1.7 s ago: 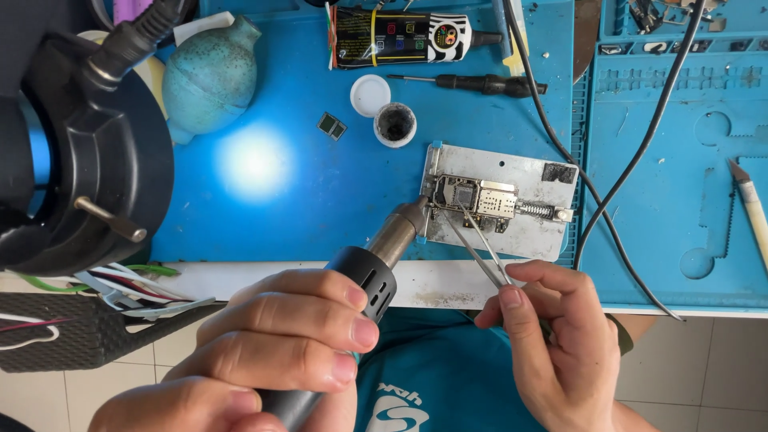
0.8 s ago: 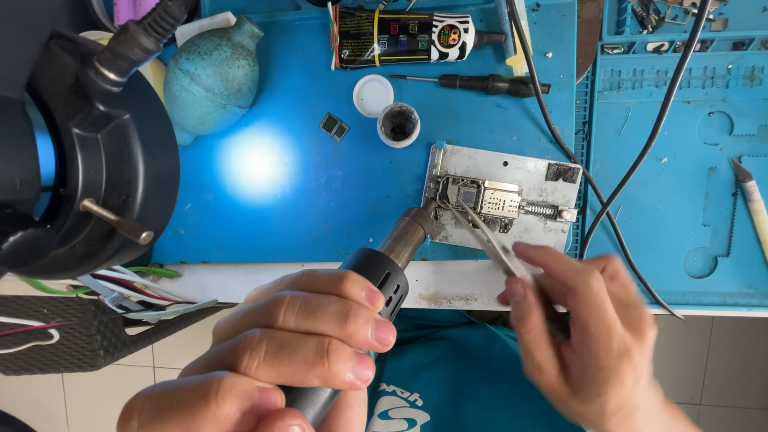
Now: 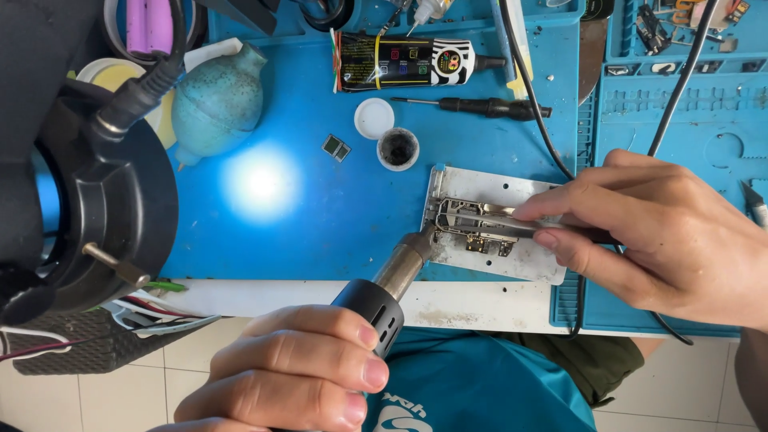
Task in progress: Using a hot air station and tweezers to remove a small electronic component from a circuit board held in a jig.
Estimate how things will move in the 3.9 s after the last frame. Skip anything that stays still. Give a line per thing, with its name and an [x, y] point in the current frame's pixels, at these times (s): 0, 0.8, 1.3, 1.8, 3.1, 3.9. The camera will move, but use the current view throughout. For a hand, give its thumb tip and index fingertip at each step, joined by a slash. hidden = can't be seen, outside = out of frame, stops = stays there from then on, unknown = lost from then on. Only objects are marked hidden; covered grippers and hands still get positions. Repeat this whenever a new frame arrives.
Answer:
left hand: [306, 386]/[356, 406] [293, 376]/[352, 406] [294, 380]/[354, 405] [292, 385]/[353, 405] [297, 370]/[354, 406] [332, 382]/[356, 397]
right hand: [551, 245]/[516, 215] [552, 222]/[511, 200] [545, 214]/[508, 211] [548, 218]/[509, 212] [546, 206]/[518, 235] [544, 204]/[514, 232]

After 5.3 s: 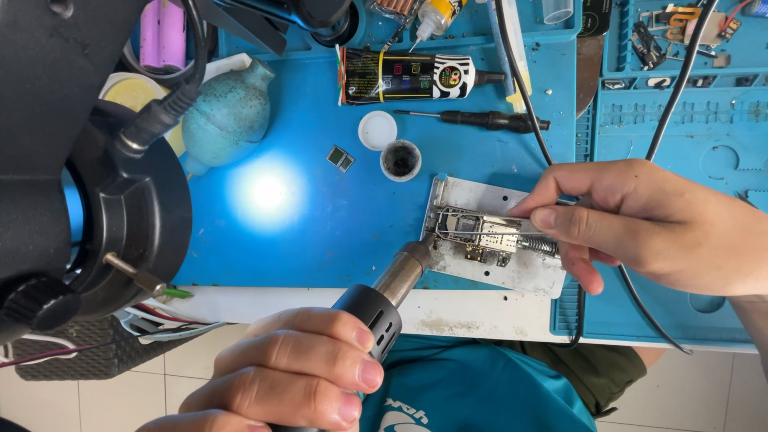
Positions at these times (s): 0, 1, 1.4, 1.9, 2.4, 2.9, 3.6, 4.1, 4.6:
metal tweezers: [522, 224] [521, 225] [520, 225] [522, 238] [529, 246] [517, 240] stops
left hand: [305, 388]/[335, 416] [362, 379]/[368, 381] [344, 371]/[372, 341] [358, 381]/[368, 353] [324, 364]/[355, 387] [303, 371]/[345, 399] [316, 363]/[353, 395] [322, 357]/[356, 385] [328, 368]/[353, 385]
right hand: [538, 215]/[516, 244] [534, 211]/[521, 249] [533, 210]/[520, 251] [543, 242]/[506, 241] [554, 275]/[527, 225] [543, 291]/[521, 245] [536, 271]/[512, 242] [542, 270]/[515, 242] [538, 259]/[515, 244]

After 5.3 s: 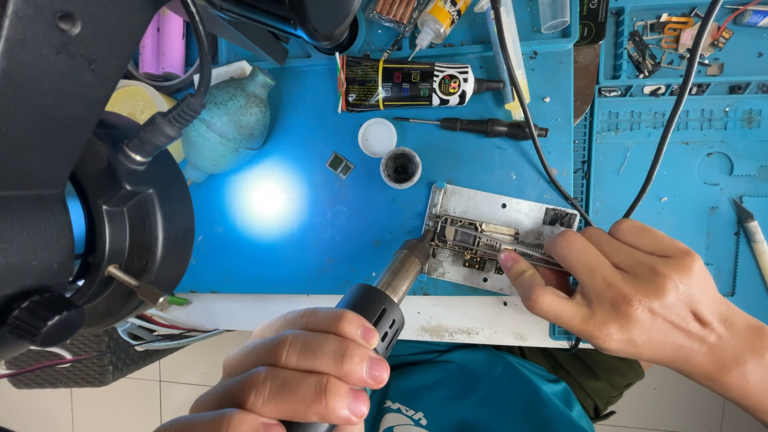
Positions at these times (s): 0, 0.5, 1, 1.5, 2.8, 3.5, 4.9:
metal tweezers: [520, 248] [519, 248] [520, 245] [520, 239] [517, 237] [532, 239] [547, 197]
left hand: [342, 368]/[362, 381] [347, 373]/[364, 376] [331, 362]/[361, 387] [329, 371]/[360, 369] [319, 394]/[337, 410] [336, 387]/[338, 403] [355, 413]/[252, 420]
right hand: [546, 259]/[513, 257] [547, 260]/[513, 254] [544, 280]/[519, 249] [544, 283]/[513, 243] [534, 251]/[508, 249] [567, 267]/[522, 232] [569, 206]/[527, 193]

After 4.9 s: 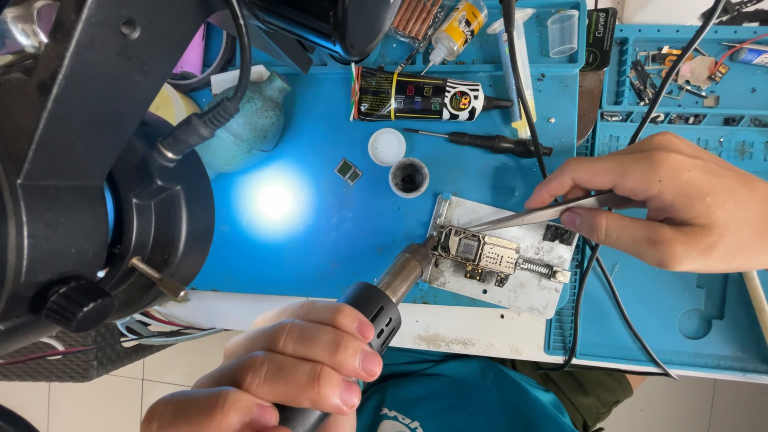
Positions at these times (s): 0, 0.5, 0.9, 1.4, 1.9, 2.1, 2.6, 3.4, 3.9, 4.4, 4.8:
hot air gun with black handle: [362, 320] [364, 320] [363, 321] [362, 320] [363, 321] [364, 320] [366, 321] [373, 322] [378, 324] [376, 323] [373, 329]
left hand: [360, 413]/[261, 414] [360, 413]/[262, 413] [358, 414]/[259, 415] [360, 410]/[260, 413] [363, 405]/[265, 413] [361, 415]/[263, 415] [363, 414]/[267, 411] [366, 408]/[274, 413] [341, 411]/[273, 415] [364, 382]/[323, 414] [340, 399]/[351, 403]
right hand: [569, 222]/[529, 208] [572, 224]/[532, 215] [560, 211]/[520, 209] [565, 210]/[526, 206] [575, 209]/[530, 205] [573, 206]/[531, 207] [572, 204]/[531, 211] [576, 206]/[533, 212] [575, 207]/[535, 220] stops

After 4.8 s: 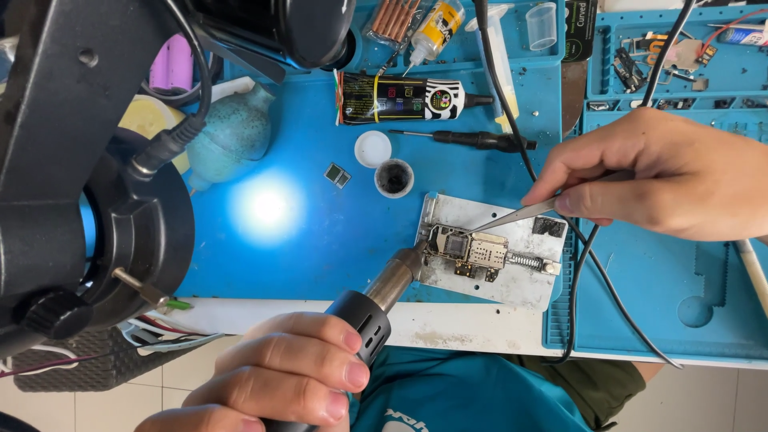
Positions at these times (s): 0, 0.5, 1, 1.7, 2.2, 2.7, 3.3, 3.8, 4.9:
hot air gun with black handle: [353, 329] [363, 326] [364, 325] [364, 325] [368, 320] [367, 322] [370, 324] [360, 331] [268, 369]
small metal shield frame: [450, 242] [450, 242] [450, 242] [450, 242] [450, 242] [450, 242] [451, 241] [447, 241] [533, 181]
left hand: [318, 398]/[332, 403] [340, 382]/[348, 401] [358, 381]/[346, 403] [356, 398]/[267, 414] [343, 388]/[268, 412] [352, 385]/[350, 399] [329, 383]/[342, 402] [295, 408]/[337, 411] outside

